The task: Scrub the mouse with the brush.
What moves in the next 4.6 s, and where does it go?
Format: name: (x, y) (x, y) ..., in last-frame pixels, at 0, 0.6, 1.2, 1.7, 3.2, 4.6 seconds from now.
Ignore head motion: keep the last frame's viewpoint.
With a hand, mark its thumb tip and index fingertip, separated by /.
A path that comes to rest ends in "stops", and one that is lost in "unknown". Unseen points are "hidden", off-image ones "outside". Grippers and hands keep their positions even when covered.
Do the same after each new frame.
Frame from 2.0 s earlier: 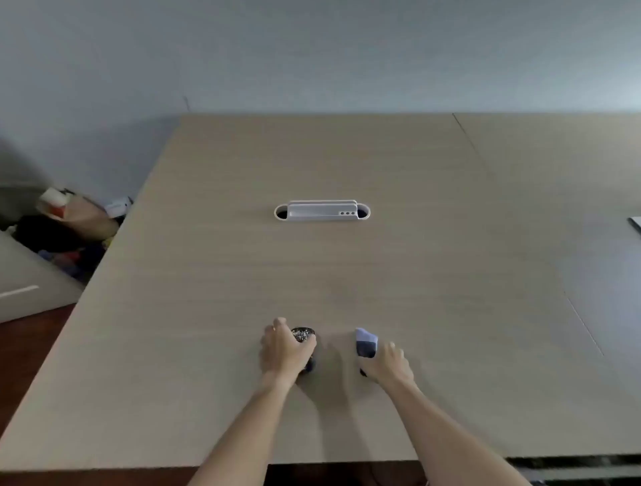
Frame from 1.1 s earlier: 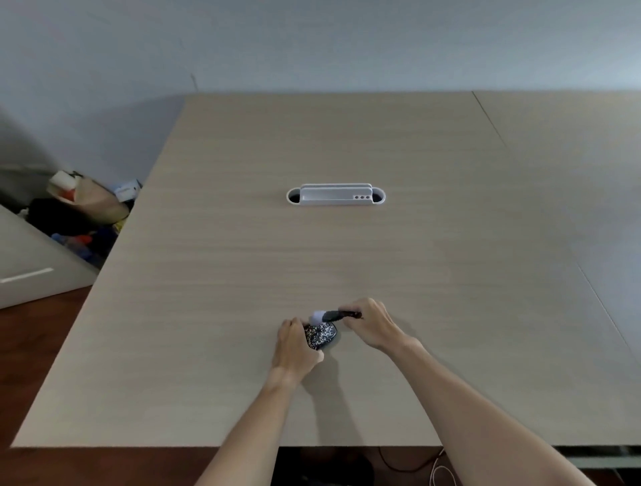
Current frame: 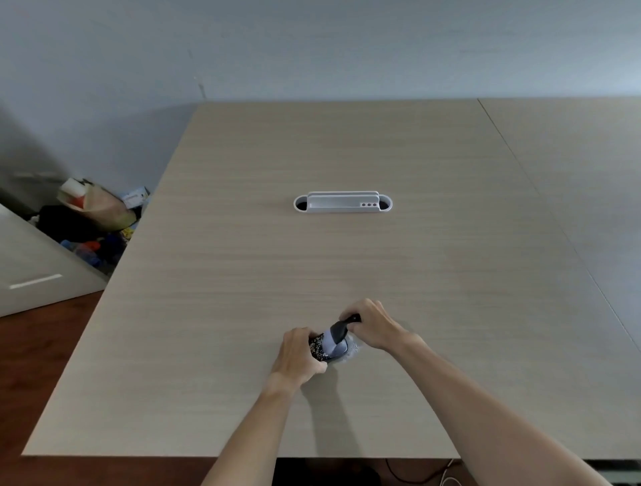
black-handled brush with pale bristles: (339, 331) (357, 325) (339, 331) (335, 347) (338, 327) (346, 338)
right hand: (360, 327)/(345, 327) (373, 316)/(363, 318) (362, 327)/(344, 323) (358, 342)/(339, 339) (358, 322)/(349, 325) (365, 331)/(351, 335)

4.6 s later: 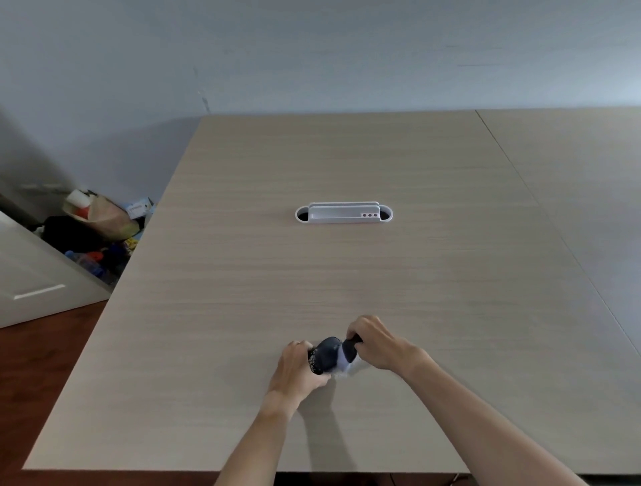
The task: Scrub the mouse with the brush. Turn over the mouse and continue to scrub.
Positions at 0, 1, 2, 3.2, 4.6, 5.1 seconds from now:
black-handled brush with pale bristles: (349, 350) (370, 337) (345, 342) (336, 351) (356, 349) (332, 345)
left hand: (329, 375)/(317, 363) (323, 375)/(320, 348) (341, 377)/(315, 362) (325, 376)/(318, 360) (325, 377)/(316, 356) (324, 378)/(316, 354)
right hand: (368, 343)/(353, 346) (388, 332)/(384, 338) (364, 340)/(348, 337) (361, 352)/(346, 352) (373, 337)/(369, 342) (350, 338)/(347, 344)

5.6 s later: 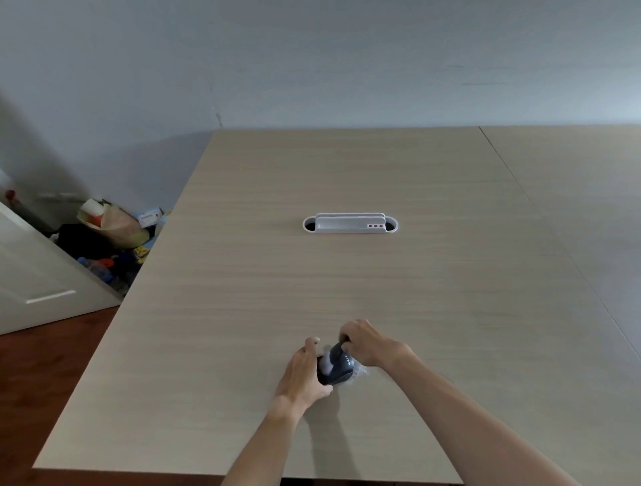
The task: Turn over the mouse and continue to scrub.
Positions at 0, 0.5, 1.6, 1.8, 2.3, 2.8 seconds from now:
black-handled brush with pale bristles: (337, 352) (354, 361) (341, 354) (339, 344) (352, 349) (399, 365)
left hand: (330, 385)/(317, 342) (332, 389)/(318, 348) (332, 387)/(318, 345) (333, 388)/(318, 348) (333, 390)/(318, 347) (319, 382)/(330, 357)
right hand: (353, 344)/(348, 348) (368, 355)/(364, 360) (356, 345)/(356, 339) (359, 336)/(358, 333) (375, 347)/(374, 346) (414, 375)/(419, 388)

